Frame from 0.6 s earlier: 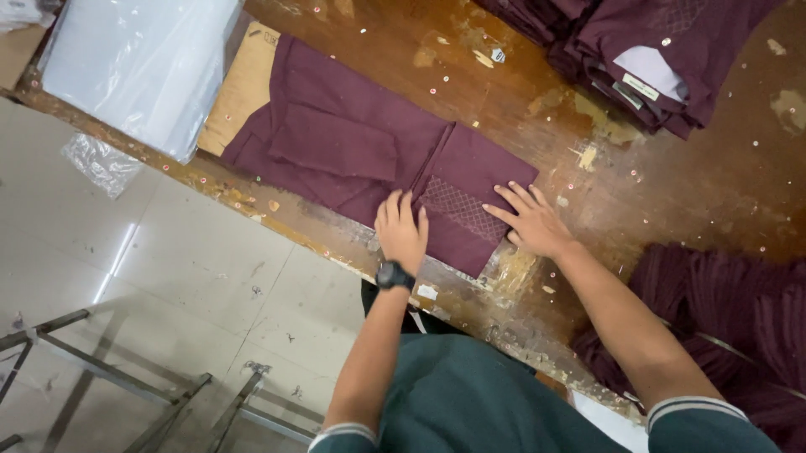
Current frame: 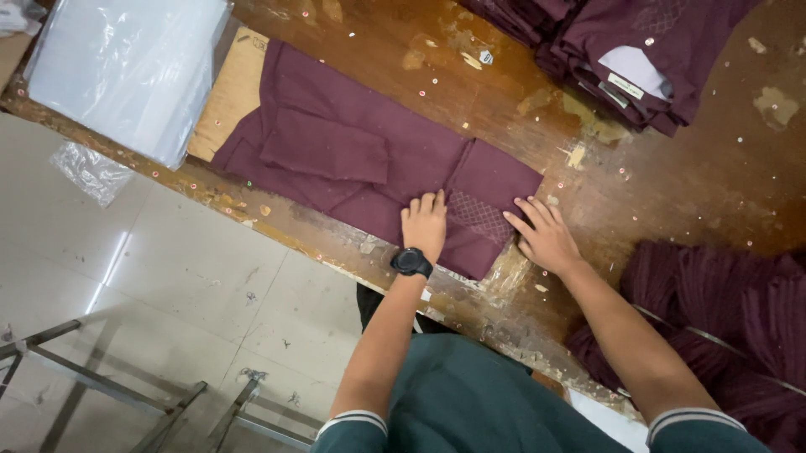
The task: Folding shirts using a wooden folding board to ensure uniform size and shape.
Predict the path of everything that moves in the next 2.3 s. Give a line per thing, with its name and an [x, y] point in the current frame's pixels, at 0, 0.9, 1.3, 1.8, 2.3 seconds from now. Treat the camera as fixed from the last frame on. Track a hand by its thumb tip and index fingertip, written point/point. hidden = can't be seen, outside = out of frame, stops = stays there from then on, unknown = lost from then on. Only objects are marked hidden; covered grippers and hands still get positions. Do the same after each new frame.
maroon shirt with patterned panel: [380, 161] [378, 166] [380, 168] [321, 138] [269, 110]
left hand: [442, 210]/[441, 191] [471, 298]/[460, 285] [460, 293]/[451, 244] [337, 203]/[355, 201] [216, 159]/[228, 170]
right hand: [523, 237]/[504, 214] [510, 239]/[485, 222] [507, 242]/[491, 228] [325, 139]/[323, 130] [213, 69]/[205, 51]

